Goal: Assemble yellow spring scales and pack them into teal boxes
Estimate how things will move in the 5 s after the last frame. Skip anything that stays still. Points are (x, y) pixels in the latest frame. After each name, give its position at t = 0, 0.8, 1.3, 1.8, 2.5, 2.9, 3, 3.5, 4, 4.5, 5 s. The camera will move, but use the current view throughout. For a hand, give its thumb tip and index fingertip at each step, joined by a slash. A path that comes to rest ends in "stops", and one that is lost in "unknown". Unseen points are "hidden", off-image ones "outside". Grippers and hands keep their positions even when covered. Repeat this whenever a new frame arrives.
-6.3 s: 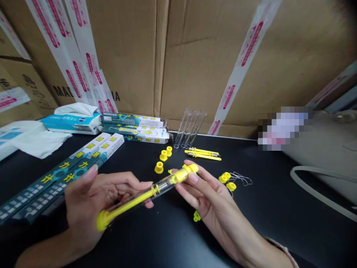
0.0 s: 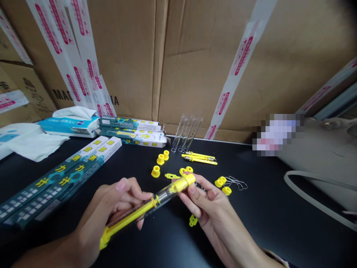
yellow spring scale with clear tube: (151, 205) (151, 205) (152, 208) (152, 211) (153, 210) (152, 211) (152, 211) (153, 211) (153, 212) (152, 212) (153, 208)
left hand: (132, 176)/(141, 207) (138, 181)/(141, 209) (138, 188)/(145, 215) (139, 199)/(147, 227) (135, 203)/(152, 219) (151, 214)/(158, 208) (154, 217)/(162, 199) (151, 217)/(156, 209) (150, 216)/(157, 208) (150, 216)/(158, 204) (152, 214)/(166, 194)
right hand: (187, 184)/(184, 175) (187, 183)/(186, 179) (193, 183)/(189, 173) (189, 182)/(182, 164) (188, 186)/(187, 184) (186, 182)/(182, 172) (186, 181)/(181, 173) (187, 182)/(182, 172) (188, 181)/(184, 173) (187, 182)/(185, 179) (190, 179)/(182, 171)

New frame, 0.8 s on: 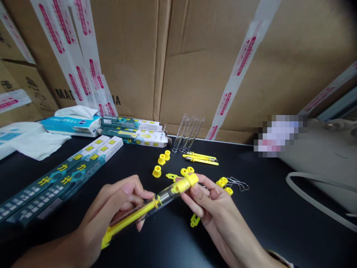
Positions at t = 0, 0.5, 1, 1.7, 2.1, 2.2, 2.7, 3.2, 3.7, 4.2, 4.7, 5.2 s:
yellow spring scale with clear tube: (153, 205) (154, 208) (154, 211) (155, 210) (154, 211) (154, 211) (154, 211) (154, 212) (154, 212) (155, 208) (150, 196) (148, 199)
left hand: (140, 180)/(142, 208) (140, 188)/(146, 215) (141, 198)/(149, 227) (136, 203)/(154, 219) (152, 214)/(159, 208) (155, 217)/(163, 199) (153, 217)/(157, 209) (151, 216)/(158, 208) (151, 216)/(159, 204) (153, 214)/(168, 194) (147, 200)/(164, 183) (149, 200)/(163, 183)
right hand: (189, 183)/(188, 179) (195, 184)/(191, 174) (191, 183)/(184, 164) (190, 187)/(188, 184) (188, 182)/(183, 172) (188, 182)/(183, 173) (189, 182)/(183, 172) (190, 182)/(185, 174) (189, 182)/(187, 179) (192, 179)/(184, 172) (187, 191)/(185, 181) (186, 191)/(183, 182)

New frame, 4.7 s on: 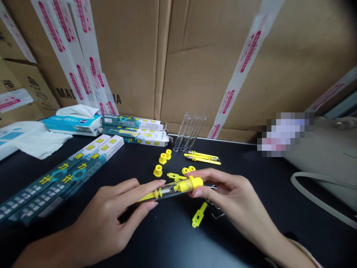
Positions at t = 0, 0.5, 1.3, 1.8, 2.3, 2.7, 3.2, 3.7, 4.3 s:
yellow spring scale with clear tube: (151, 196) (149, 199) (148, 187) (147, 194) (147, 195) (147, 195) (146, 196) stops
U-shaped metal wire handle: hidden hidden hidden hidden (218, 190) (220, 191) (230, 194) (235, 189) (189, 207)
left hand: (147, 199)/(165, 183) (150, 200)/(164, 183) (173, 193)/(171, 180) (176, 198)/(173, 189) (175, 197)/(173, 191) (173, 199)/(173, 194) (171, 199)/(172, 195) (171, 198)/(172, 194) (167, 196)/(171, 188)
right hand: (188, 190)/(187, 180) (187, 190)/(184, 182) (206, 180)/(205, 178) (210, 183)/(213, 189) (210, 177)/(211, 183) (212, 180)/(214, 185) (220, 179)/(213, 181) (217, 176)/(211, 176) (188, 196)/(180, 191)

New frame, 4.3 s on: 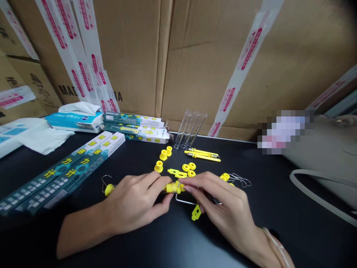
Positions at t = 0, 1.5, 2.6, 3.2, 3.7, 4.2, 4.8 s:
yellow spring scale with clear tube: (145, 189) (142, 197) (142, 198) (146, 196) (143, 196) stops
U-shaped metal wire handle: (189, 199) (187, 206) (185, 205) (187, 202) (185, 191) (188, 194) (187, 194)
left hand: (168, 190)/(171, 183) (170, 195)/(163, 198) (175, 195)/(166, 199) (177, 202)/(167, 194) (174, 195)/(166, 196) (172, 193)/(164, 200) (174, 194)/(165, 199)
right hand: (188, 189)/(180, 185) (188, 202)/(182, 197) (187, 198)/(181, 200) (198, 191)/(181, 189) (186, 202)/(177, 191) (177, 205)/(174, 190) (179, 196)/(174, 195)

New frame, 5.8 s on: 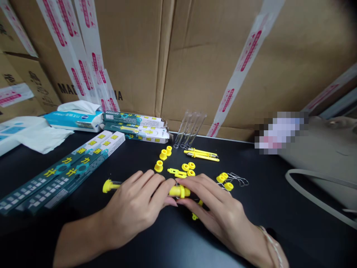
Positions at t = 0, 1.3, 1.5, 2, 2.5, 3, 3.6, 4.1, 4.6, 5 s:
yellow spring scale with clear tube: (147, 189) (168, 177) (171, 177) (183, 169) (186, 167) (191, 165) (197, 179) (202, 174) (214, 168) (208, 173)
U-shaped metal wire handle: (187, 194) (205, 163) (211, 161) (216, 154) (220, 154) (221, 151) (229, 175) (234, 164) (229, 150) (220, 152)
left hand: (176, 197)/(173, 184) (163, 188)/(151, 195) (163, 189)/(152, 195) (160, 195)/(165, 178) (159, 181)/(160, 167) (159, 185)/(161, 179) (167, 188)/(155, 189) (172, 194)/(163, 191) (157, 168)/(164, 175) (152, 122)/(149, 112)
right hand: (184, 202)/(177, 185) (201, 169)/(194, 159) (205, 165)/(199, 158) (218, 156)/(214, 147) (229, 148)/(214, 142) (229, 146)/(220, 143) (226, 148)/(197, 149) (207, 165)/(194, 162) (225, 155)/(211, 157) (217, 161)/(204, 162)

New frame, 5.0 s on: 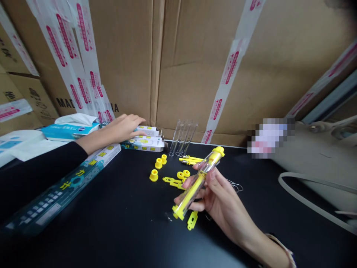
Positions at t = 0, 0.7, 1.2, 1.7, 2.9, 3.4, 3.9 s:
yellow spring scale with clear tube: (199, 181) (201, 196) (221, 167) (212, 177) (214, 182) (215, 169) (211, 179)
U-shaped metal wire handle: (209, 160) (204, 166) (226, 153) (216, 157) (214, 156) (224, 152) (226, 156)
long teal and white box: (128, 129) (124, 116) (138, 238) (139, 233) (133, 236) (137, 232) hidden
left hand: (147, 132)/(145, 122) (153, 113)/(145, 79) (152, 220)/(171, 197) (155, 210)/(174, 200) (150, 218)/(173, 203) (150, 214)/(174, 214) unknown
right hand: (206, 169)/(196, 170) (207, 177)/(192, 180) (230, 155)/(216, 156) (220, 159)/(206, 164) (219, 160)/(206, 165) (226, 156)/(211, 156) (224, 165)/(207, 163)

